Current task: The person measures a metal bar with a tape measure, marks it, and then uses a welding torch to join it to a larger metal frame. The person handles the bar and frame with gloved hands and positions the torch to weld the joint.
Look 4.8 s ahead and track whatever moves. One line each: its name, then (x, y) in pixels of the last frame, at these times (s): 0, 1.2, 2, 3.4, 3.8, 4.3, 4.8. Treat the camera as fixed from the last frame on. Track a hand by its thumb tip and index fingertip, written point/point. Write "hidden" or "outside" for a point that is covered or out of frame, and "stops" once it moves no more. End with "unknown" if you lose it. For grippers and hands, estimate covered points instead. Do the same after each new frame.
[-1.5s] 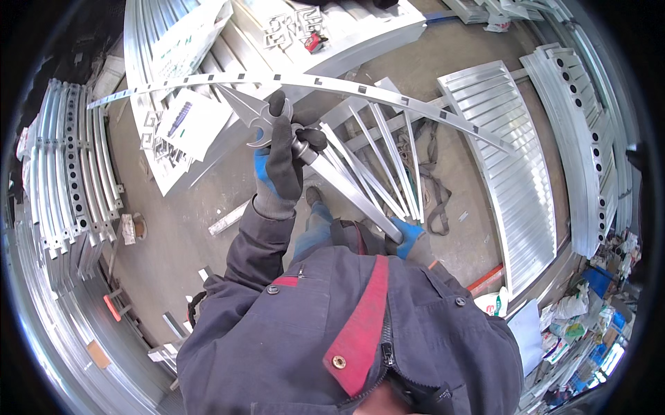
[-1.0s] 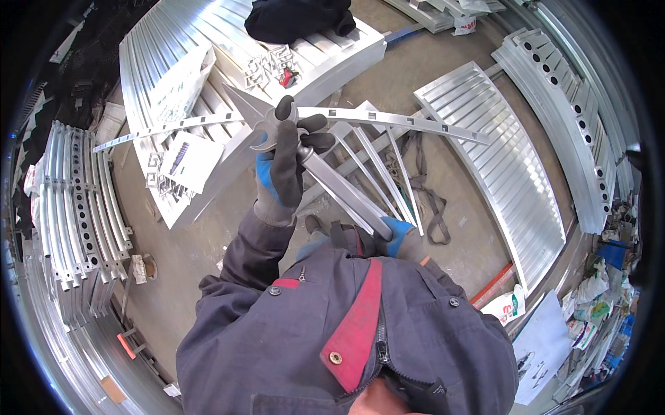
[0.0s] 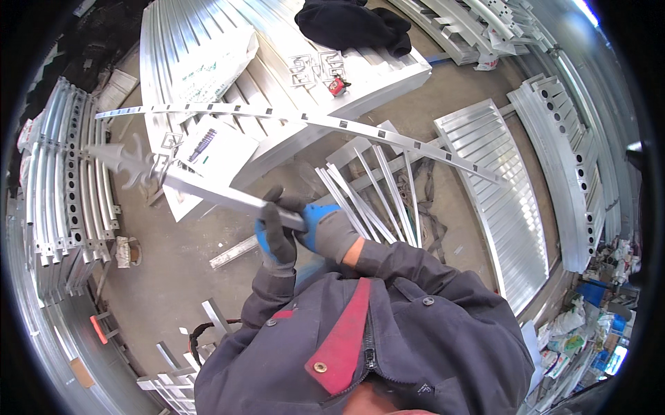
silver metal bar with spear tip: (237, 201) (204, 273) (271, 388) outside outside outside outside
red and silver tape measure: (338, 86) (324, 98) (250, 388) outside outside outside outside
left hand: (267, 205)/(278, 187) (201, 265)/(211, 253) (260, 383)/(257, 374) outside outside outside outside
right hand: (298, 229)/(294, 210) (329, 93)/(312, 103) (261, 383)/(240, 386) outside outside outside outside

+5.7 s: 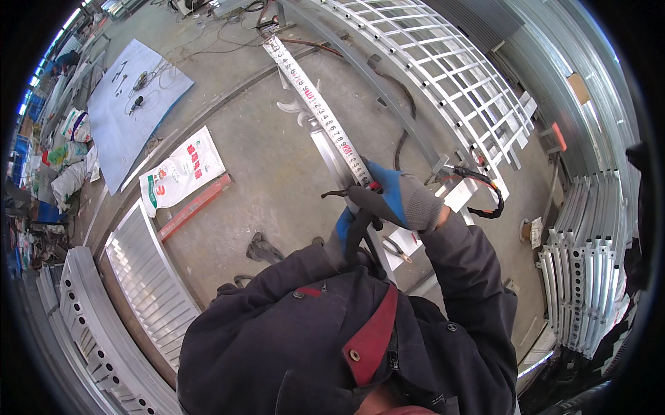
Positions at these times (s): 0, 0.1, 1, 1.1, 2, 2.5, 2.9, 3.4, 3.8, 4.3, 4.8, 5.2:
silver metal bar with spear tip: (359, 213) (358, 212) (309, 189) (309, 189) (313, 210) (323, 215) (328, 211) (330, 204) (331, 197) (329, 191) stops
red and silver tape measure: (378, 194) (377, 193) (402, 265) (406, 270) (396, 281) (395, 280) (397, 281) (401, 279) (408, 274) (412, 272) (418, 272) (419, 272)
left hand: (381, 250)/(378, 205) (380, 251)/(378, 208) (293, 165)/(310, 165) (293, 167)/(310, 165) (280, 182)/(301, 167) (333, 213)/(349, 209) (338, 206)/(349, 213) (344, 204)/(354, 210) (345, 199)/(361, 205) (336, 194)/(363, 205) stops
right hand: (355, 193)/(362, 165) (354, 196)/(365, 167) (388, 274)/(387, 253) (393, 278)/(393, 256) (389, 277)/(382, 270) (387, 275)/(382, 270) (392, 277)/(387, 277) (400, 274)/(398, 280) (403, 268)/(402, 276) (407, 267)/(405, 275) (412, 264)/(408, 271) (415, 268)/(410, 272)

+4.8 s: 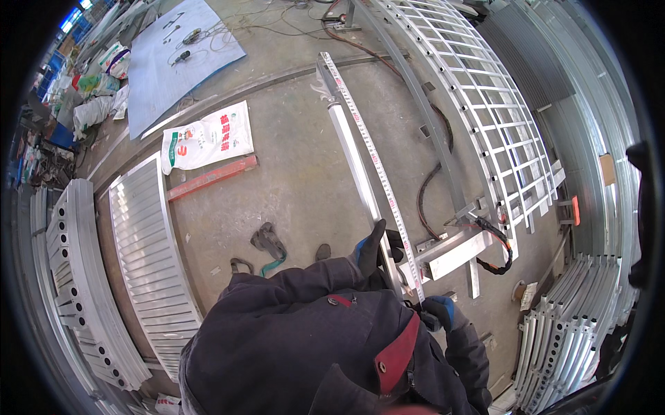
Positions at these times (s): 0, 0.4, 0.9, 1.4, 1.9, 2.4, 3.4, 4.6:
silver metal bar with spear tip: (373, 212) (373, 212) (372, 212) (373, 215) (367, 214) (368, 205) (375, 145) (466, 200)
red and silver tape measure: (429, 312) (429, 312) (426, 313) (414, 310) (411, 312) (430, 316) (506, 353) (471, 414)
left hand: (382, 219)/(398, 238) (381, 221)/(397, 238) (378, 218)/(399, 236) (375, 218)/(394, 236) (361, 210)/(390, 231) (329, 157)/(370, 171) (361, 59)/(379, 71) (501, 167)/(494, 157)
right hand: (426, 304)/(419, 309) (427, 307)/(420, 309) (422, 305)/(418, 311) (413, 308)/(408, 310) (410, 309)/(406, 311) (430, 310)/(425, 316) (506, 349)/(505, 345) (473, 414)/(470, 412)

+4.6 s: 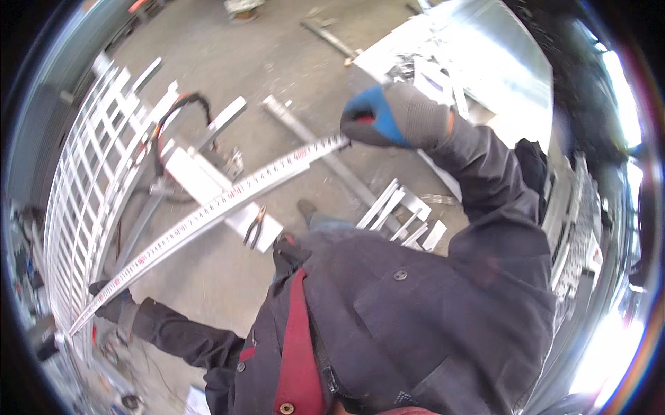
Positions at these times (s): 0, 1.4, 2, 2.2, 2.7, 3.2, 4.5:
silver metal bar with spear tip: (140, 271) (388, 65) (397, 17) (393, 20) (375, 37) (356, 55) (359, 56)
red and silver tape measure: (361, 124) (472, 261) (469, 205) (468, 214) (457, 235) (446, 238) (446, 238)
left hand: (98, 282)/(100, 285) (371, 14)/(395, 38) outside/(399, 1) outside/(393, 2) (382, 3)/(372, 20) (357, 21)/(352, 37) (363, 24)/(354, 38)
right hand: (357, 128)/(359, 122) (470, 253)/(464, 256) (465, 200)/(461, 202) (464, 210)/(460, 210) (452, 231)/(449, 232) (441, 234)/(438, 235) (442, 234)/(438, 235)

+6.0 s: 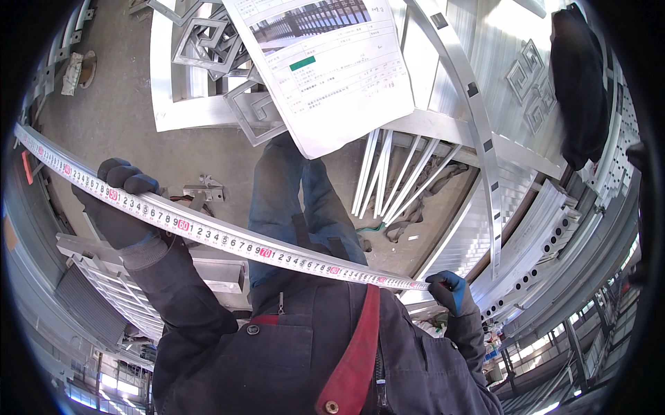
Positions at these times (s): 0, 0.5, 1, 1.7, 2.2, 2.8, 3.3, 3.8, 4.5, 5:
left hand: (75, 186)/(104, 186) (76, 184)/(104, 185) (74, 184)/(103, 183) (77, 184)/(105, 187) (74, 186)/(104, 187) (72, 195)/(101, 192) (68, 198)/(98, 189) (66, 195)/(99, 186) (66, 197)/(96, 189) (63, 203)/(93, 191)

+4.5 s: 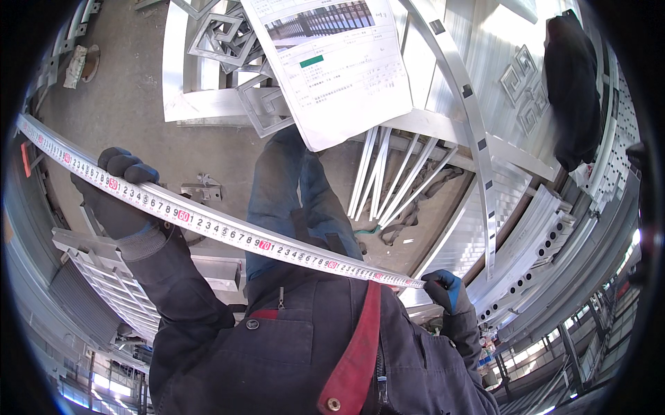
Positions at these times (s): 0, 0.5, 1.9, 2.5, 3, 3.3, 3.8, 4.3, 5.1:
silver metal bar with spear tip: (140, 191) (138, 192) (160, 183) (240, 163) (263, 164) (240, 168) (194, 228) (174, 226) (155, 323)
red and silver tape measure: (433, 286) (434, 288) (455, 302) (513, 325) (492, 289) (532, 215) (516, 133) (514, 194) (419, 412)
left hand: (73, 177)/(103, 171) (69, 182)/(99, 173) (89, 161)/(134, 138) (80, 85)/(194, 81) (89, 38)/(202, 73) (87, 99)/(203, 103) (137, 217)/(219, 208) (239, 238)/(280, 243) (206, 340)/(221, 325)
right hand: (429, 284)/(425, 282) (428, 286)/(424, 282) (440, 296)/(436, 290) (463, 256)/(465, 226) (458, 242)/(465, 227) (508, 157)/(503, 149) (498, 109)/(504, 98) (500, 109)/(519, 106) (279, 287)/(252, 263)

